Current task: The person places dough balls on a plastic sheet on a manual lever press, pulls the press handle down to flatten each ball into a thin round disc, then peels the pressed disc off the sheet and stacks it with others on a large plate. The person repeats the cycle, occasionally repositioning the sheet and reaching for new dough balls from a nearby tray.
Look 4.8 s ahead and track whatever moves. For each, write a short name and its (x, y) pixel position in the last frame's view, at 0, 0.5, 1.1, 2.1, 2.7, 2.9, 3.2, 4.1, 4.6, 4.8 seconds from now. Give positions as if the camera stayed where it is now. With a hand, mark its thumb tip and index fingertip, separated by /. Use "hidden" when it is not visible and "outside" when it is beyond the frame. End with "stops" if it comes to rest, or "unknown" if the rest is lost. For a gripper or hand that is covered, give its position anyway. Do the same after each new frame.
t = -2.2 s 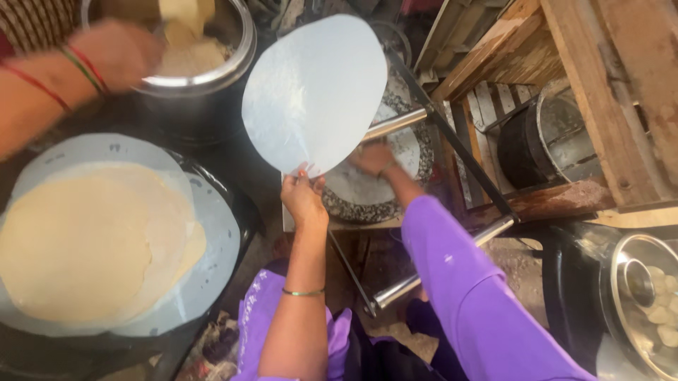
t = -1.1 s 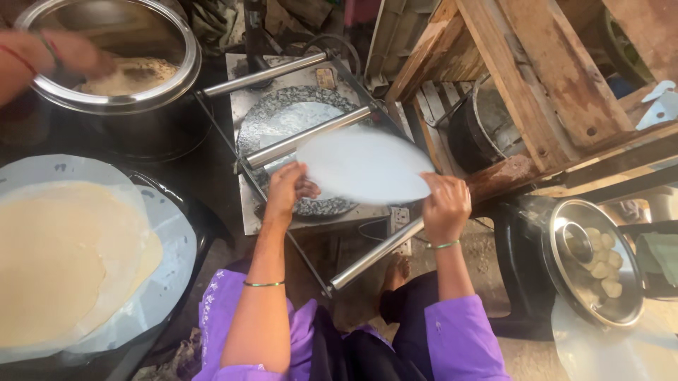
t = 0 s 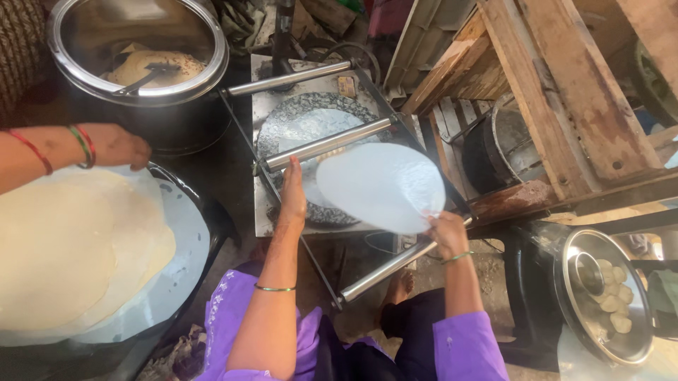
round translucent plastic sheet: (381, 187) (334, 161) stops
press lever frame with steel rollers: (328, 145) (326, 144) (327, 139) (357, 147) (383, 142) (384, 143) (377, 147) (365, 153) (349, 156) (349, 158)
dark wooden stick: hidden hidden hidden hidden (488, 231) (489, 233) (479, 230) (465, 235) (455, 240) (453, 241)
left hand: (292, 160)/(294, 160) (300, 156)/(302, 160) (306, 161)/(311, 161) (390, 272)/(368, 271) (390, 278)/(365, 274) (391, 278)/(367, 273) (390, 275)/(367, 269) (383, 272)/(359, 266) (370, 275)/(351, 267) (365, 277)/(347, 267)
right hand: (427, 217)/(421, 212) (365, 183)/(364, 181) (302, 169)/(317, 140) (499, 221)/(511, 221) (511, 215)/(540, 212) (513, 218)/(532, 217) (506, 212)/(523, 216) (473, 227)/(481, 224) (464, 233)/(472, 230) (464, 233)/(472, 230)

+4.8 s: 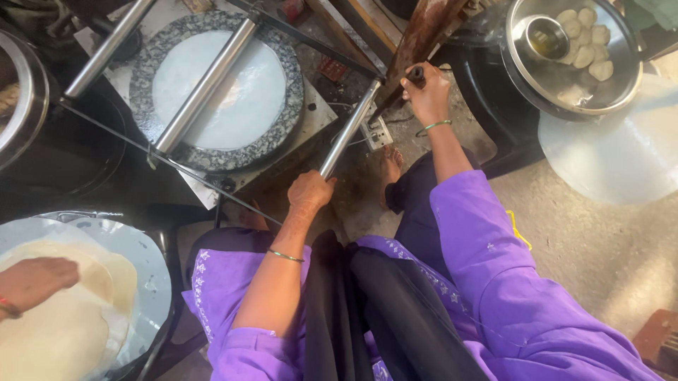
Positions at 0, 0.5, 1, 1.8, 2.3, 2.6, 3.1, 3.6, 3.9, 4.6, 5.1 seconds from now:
dark wooden stick: (396, 95) (392, 99) (395, 96) (399, 94) (401, 96) (406, 91) (404, 91) (430, 74) (426, 71) (417, 80) hidden
left hand: (336, 180)/(318, 181) (336, 180)/(319, 181) (340, 177)/(325, 177) (336, 176)/(323, 182) (333, 177)/(319, 183) (330, 178)/(314, 185) (330, 179)/(315, 186) (334, 181)/(318, 189) (337, 182)/(323, 192) (296, 161)/(284, 172) (239, 197)/(219, 204)
right hand: (402, 81)/(408, 73) (398, 89)/(403, 81) (401, 88)/(410, 81) (405, 83)/(414, 77) (409, 82)/(418, 77) (411, 80)/(421, 73) (408, 79)/(418, 74) (448, 46)/(458, 44) (450, 33)/(467, 26) (416, 54)/(440, 46) (329, 118)/(331, 130)

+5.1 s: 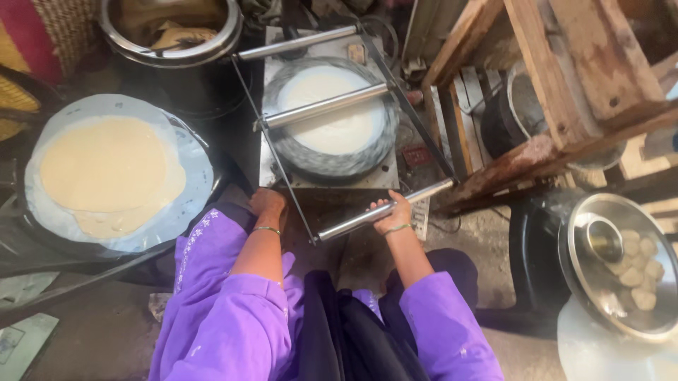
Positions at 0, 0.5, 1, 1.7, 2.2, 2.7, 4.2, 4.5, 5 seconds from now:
left hand: (283, 196)/(264, 191) (275, 193)/(265, 187) (279, 167)/(276, 164) (282, 165)/(277, 166) (295, 155)/(284, 140) (363, 162)/(358, 161) (358, 154)/(352, 151) stops
right hand: (391, 186)/(386, 196) (392, 185)/(392, 189) (400, 180)/(398, 186) (401, 184)/(400, 189) (423, 180)/(431, 179) (385, 126)/(393, 134) (383, 120)/(394, 126) (385, 113)/(392, 120) (387, 126)/(393, 129)

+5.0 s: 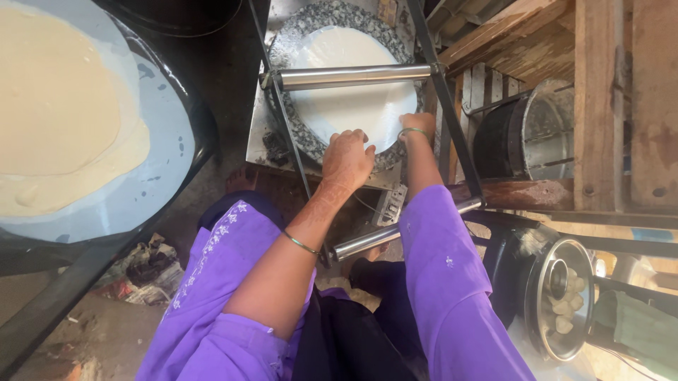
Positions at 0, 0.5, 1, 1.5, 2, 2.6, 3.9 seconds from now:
round translucent plastic sheet: (353, 91) (353, 91) (353, 91) (354, 92) (370, 127) (368, 152) (375, 146)
round translucent plastic sheet: hidden hidden hidden hidden (370, 129) (369, 155) (547, 119)
piece of pale dough: (353, 90) (352, 90) (353, 90) (354, 90) (368, 121) (376, 149) (544, 115)
left hand: (373, 149)/(364, 141) (374, 148)/(365, 140) (375, 148)/(365, 141) (375, 147)/(364, 140) (395, 183)/(383, 159) (401, 180)/(387, 179) (340, 120)/(343, 120)
right hand: (399, 114)/(404, 118) (398, 108)/(401, 110) (399, 108)/(402, 111) (398, 103)/(404, 106) (424, 142)/(418, 141) (427, 161)/(407, 170) (573, 103)/(587, 80)

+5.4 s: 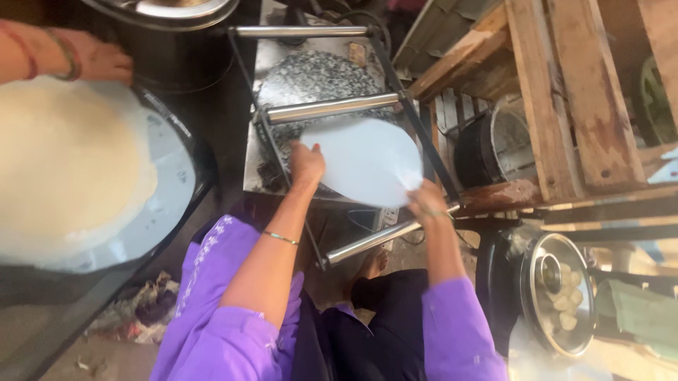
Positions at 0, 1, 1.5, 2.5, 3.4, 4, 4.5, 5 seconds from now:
round translucent plastic sheet: (362, 161) (332, 118) stops
round translucent plastic sheet: (551, 360) (551, 360) (551, 360) (554, 377) (560, 380) outside (566, 281) (399, 149)
left hand: (319, 141)/(301, 139) (298, 149)/(289, 144) (301, 152)/(304, 140) (308, 179)/(314, 170) (308, 186)/(312, 175) (320, 194)/(326, 185) (453, 271)/(488, 211) (325, 138)/(324, 143)
right hand: (409, 193)/(405, 177) (471, 241)/(474, 238) outside outside outside (542, 364)/(555, 362) (574, 312)/(575, 298) (525, 241)/(531, 247)

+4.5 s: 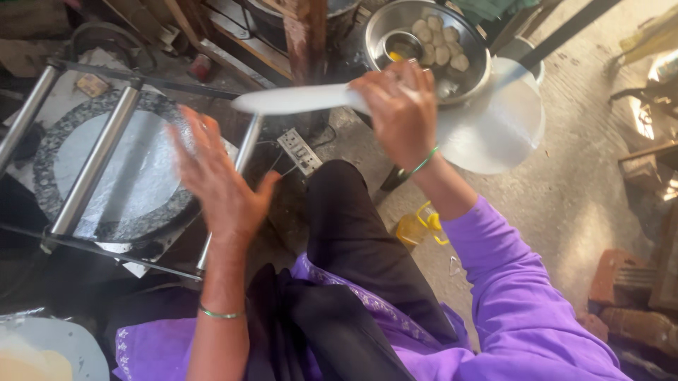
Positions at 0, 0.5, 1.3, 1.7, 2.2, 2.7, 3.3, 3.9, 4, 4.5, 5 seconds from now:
round translucent plastic sheet: (307, 99) (163, 130) (44, 187) (1, 206) outside (103, 154) (176, 163) (109, 165) (111, 165) (101, 160) (83, 155)
small dough ball: hidden hidden hidden hidden hidden hidden hidden hidden hidden (466, 77) (323, 70)
left hand: (274, 175)/(208, 121) (95, 204)/(99, 207) (110, 235)/(106, 232) (100, 247)/(95, 242) (91, 245)/(88, 239) (119, 209)/(118, 206) (143, 212)/(146, 213) (120, 215)/(125, 218) (156, 230)/(158, 237) (167, 232)/(159, 243) (117, 224)/(113, 222)
right hand: (372, 96)/(358, 86) (358, 53)/(369, 50) (229, 80)/(225, 105) (148, 193)/(159, 180) (150, 195)/(164, 185) (204, 125)/(200, 109) (170, 203)/(152, 152) (409, 54)/(421, 48) (445, 58)/(461, 46) (457, 73)/(477, 61) (335, 59)/(321, 62)

